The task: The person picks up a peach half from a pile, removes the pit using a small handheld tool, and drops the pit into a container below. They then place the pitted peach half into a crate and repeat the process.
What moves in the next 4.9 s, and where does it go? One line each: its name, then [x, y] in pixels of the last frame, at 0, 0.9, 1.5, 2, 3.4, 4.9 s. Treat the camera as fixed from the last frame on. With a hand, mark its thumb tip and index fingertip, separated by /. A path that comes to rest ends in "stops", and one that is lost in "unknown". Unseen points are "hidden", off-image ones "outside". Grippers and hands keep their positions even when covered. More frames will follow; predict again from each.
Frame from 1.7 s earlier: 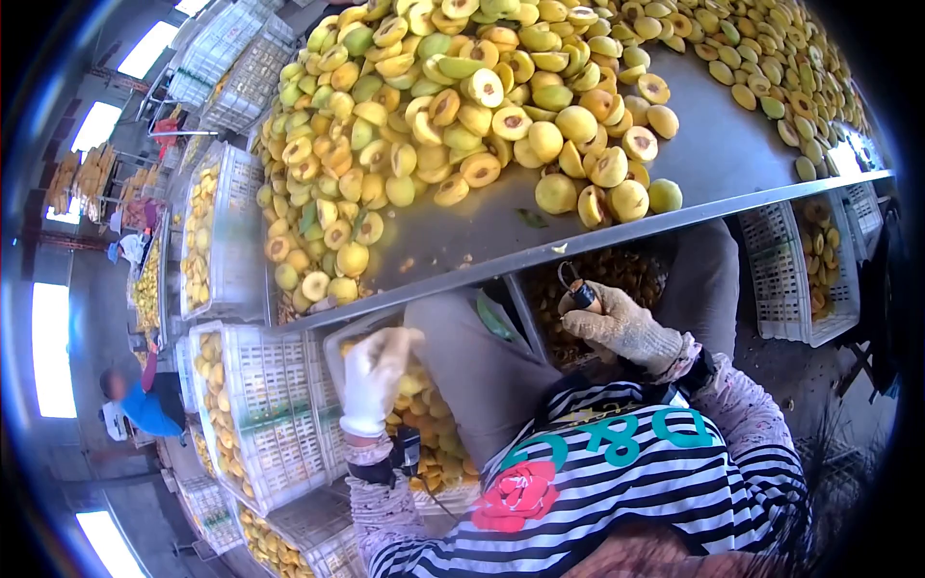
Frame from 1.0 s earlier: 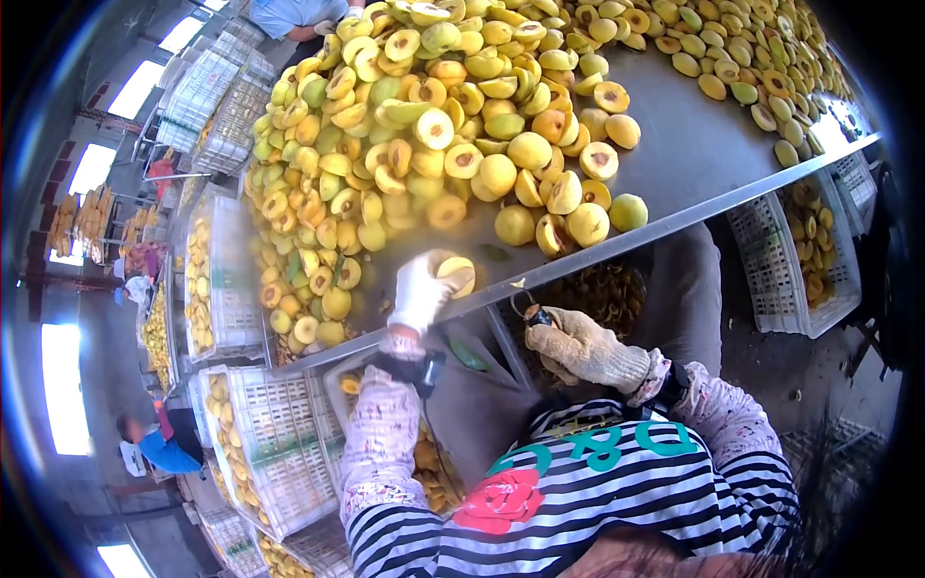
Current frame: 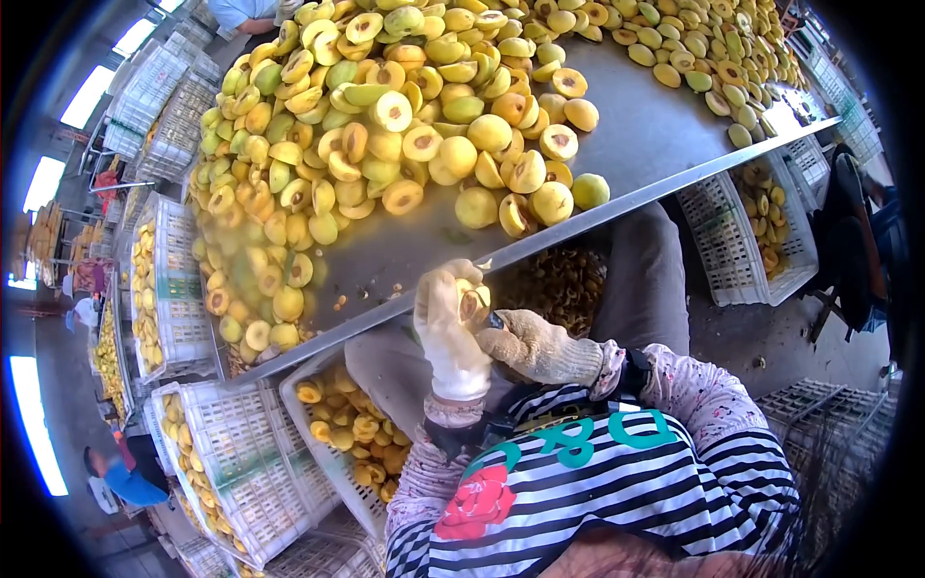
small pitting tool with metal loop: [491, 318] [487, 350] [495, 291] [518, 275] [494, 330] [549, 275]
yellow peach half: [471, 302] [480, 321] hidden hidden hidden hidden
orange-yellow peach half: [403, 197] [403, 197] [403, 197] [414, 212] [481, 306] hidden
left hand: [437, 277]/[462, 268] [478, 288]/[508, 268] [359, 278]/[359, 254] [419, 219]/[405, 191] [464, 276]/[488, 259] [453, 229]/[453, 203]
right hand: [479, 342]/[476, 347] [503, 341]/[520, 387] [508, 294]/[513, 339] [526, 290]/[536, 328] [482, 354]/[485, 353] [549, 288]/[554, 325]

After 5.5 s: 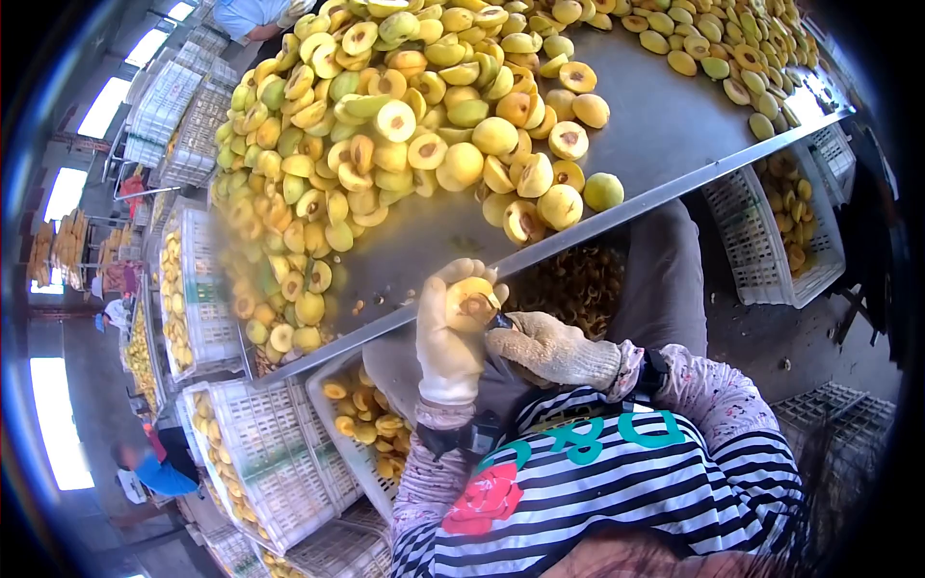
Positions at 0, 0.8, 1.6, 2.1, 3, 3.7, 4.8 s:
small pitting tool with metal loop: [499, 316] [481, 330] [507, 344] [479, 366] [539, 307] [481, 342] [510, 337]
yellow peach half: [471, 303] [458, 317] [492, 324] [459, 350] hidden hidden hidden
peach half with a leaf: hidden hidden hidden hidden [293, 289] [464, 322] [488, 320]
left hand: [430, 281]/[463, 264] [425, 296]/[434, 285] [455, 310]/[490, 307] [441, 327]/[467, 353] [321, 295]/[297, 284] [427, 299]/[447, 290] [445, 301]/[485, 289]
right hand: [489, 340]/[501, 353] [468, 347]/[486, 373] [493, 368]/[497, 370] [477, 377]/[501, 404] [541, 329]/[555, 358] [480, 363]/[497, 382] [491, 360]/[499, 363]

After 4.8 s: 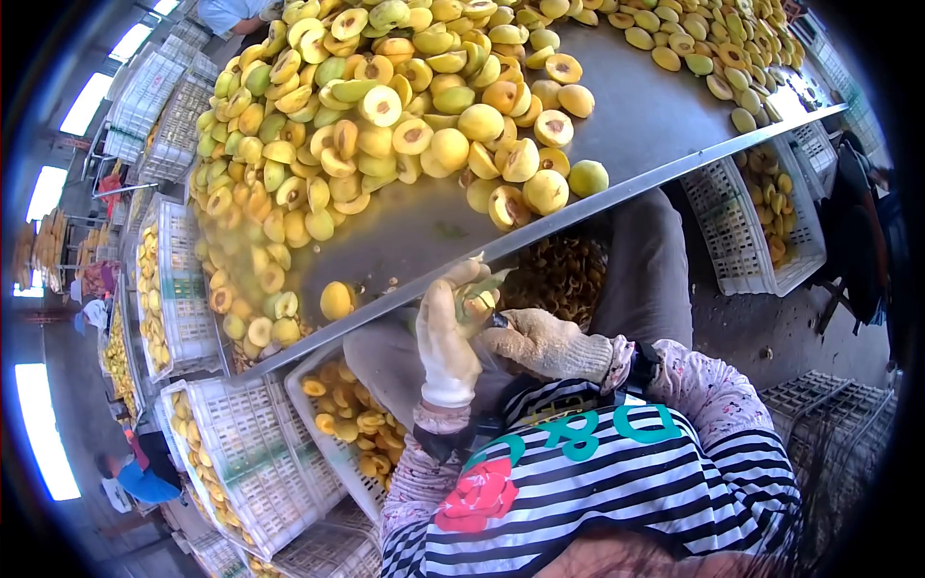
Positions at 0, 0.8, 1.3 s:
small pitting tool with metal loop: [499, 321] [505, 334] [516, 340]
left hand: [433, 282]/[473, 272] [464, 275]/[492, 262] [442, 266]/[464, 244]
right hand: [481, 344]/[487, 348] [497, 349]/[524, 372] [517, 339]/[540, 368]

